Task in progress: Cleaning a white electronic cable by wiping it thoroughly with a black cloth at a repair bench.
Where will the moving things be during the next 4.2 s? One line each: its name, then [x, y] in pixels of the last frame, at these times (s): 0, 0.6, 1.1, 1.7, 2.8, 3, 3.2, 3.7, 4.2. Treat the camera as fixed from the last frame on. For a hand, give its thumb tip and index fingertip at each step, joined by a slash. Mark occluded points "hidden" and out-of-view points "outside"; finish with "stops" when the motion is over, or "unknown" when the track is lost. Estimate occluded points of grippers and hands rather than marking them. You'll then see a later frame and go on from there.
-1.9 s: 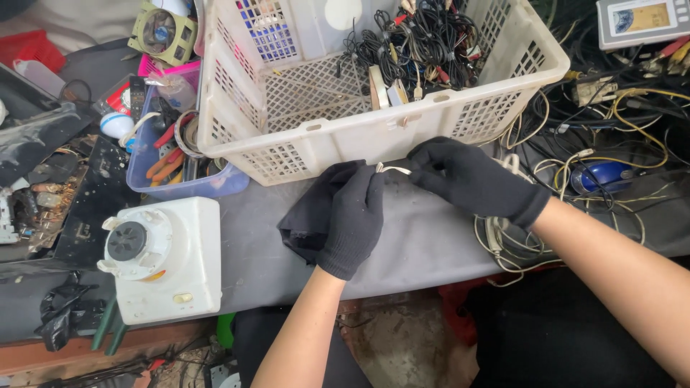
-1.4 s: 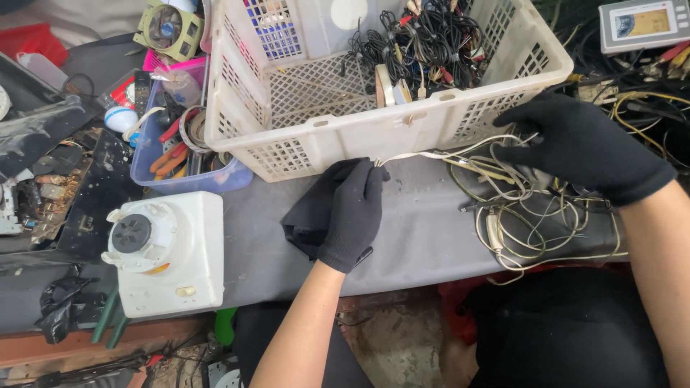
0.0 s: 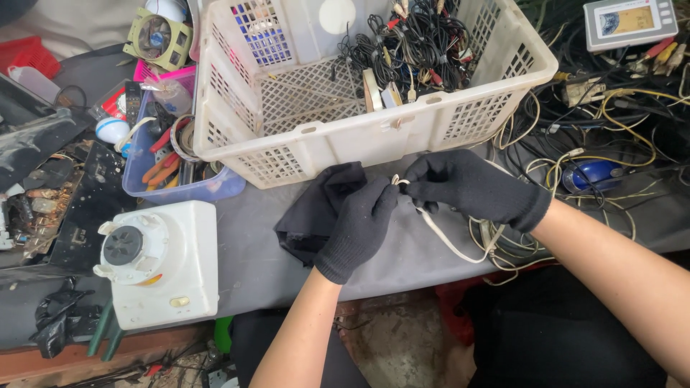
white electronic cable: [437, 230] [424, 240] [423, 245] [421, 258] [420, 244] [405, 241] [399, 244] [413, 228] [397, 232]
left hand: [395, 188]/[394, 202] [398, 192]/[399, 202] [396, 193]/[396, 201] [400, 192]/[402, 210] [386, 181]/[392, 190] [372, 173]/[374, 168] [367, 172]/[373, 169] [365, 173]/[372, 166] [364, 171]/[383, 173]
right hand: [404, 192]/[403, 188] [398, 183]/[395, 182] [398, 183]/[395, 183] [400, 186]/[391, 175] [391, 170]/[388, 176] [386, 176]/[381, 190] [379, 197]/[380, 199] [382, 184]/[378, 182] [383, 186]/[388, 178]

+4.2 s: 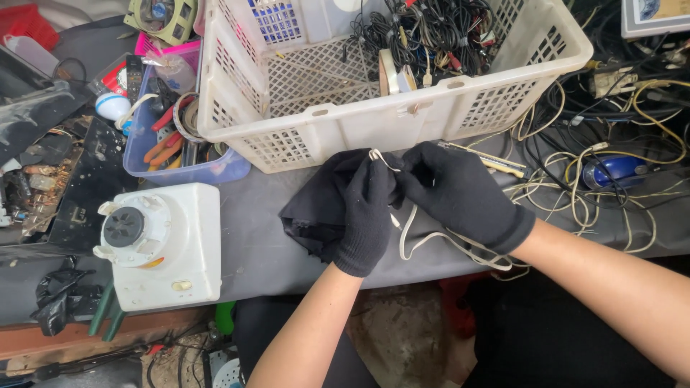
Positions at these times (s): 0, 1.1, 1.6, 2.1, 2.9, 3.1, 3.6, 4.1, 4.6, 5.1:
white electronic cable: [409, 224] [424, 222] [435, 215] [381, 195] [370, 192] [368, 193] [362, 203] [360, 207] [377, 204] [385, 214]
left hand: [376, 158]/[396, 161] [379, 160]/[390, 160] [356, 152]/[370, 151] [350, 147]/[373, 149] [338, 150]/[369, 153] [341, 149]/[370, 157] [331, 151]/[358, 169] [317, 152]/[330, 182] [333, 148]/[336, 173] [369, 153]/[382, 165]
right hand: [397, 176]/[401, 167] [409, 196]/[421, 193] [400, 184]/[394, 177] [391, 186]/[402, 178] [385, 196]/[383, 191] [381, 201]/[383, 196] [374, 209]/[369, 201] [378, 217]/[377, 211] [408, 195]/[406, 190] [400, 189]/[402, 186]

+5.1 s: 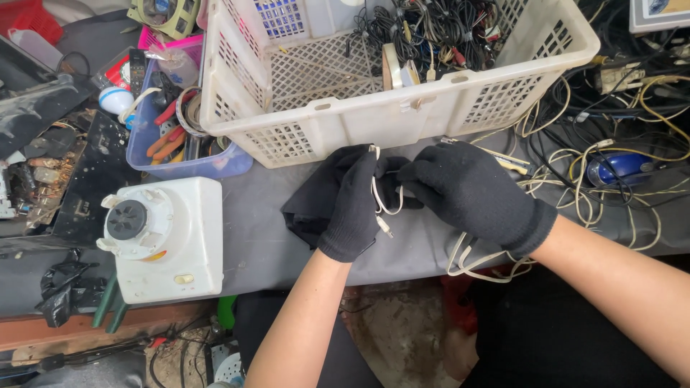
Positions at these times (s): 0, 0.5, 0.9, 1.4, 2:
white electronic cable: [388, 210] [397, 199] [402, 202] [402, 196] [404, 215]
left hand: [373, 149]/[385, 161] [391, 162]/[389, 150] [393, 157]/[400, 161] [401, 161]/[405, 181] [409, 162]/[411, 191]
right hand: [405, 185]/[406, 181] [405, 188]/[402, 179] [410, 186]/[409, 181] [417, 187]/[411, 189] [414, 207]/[413, 202]

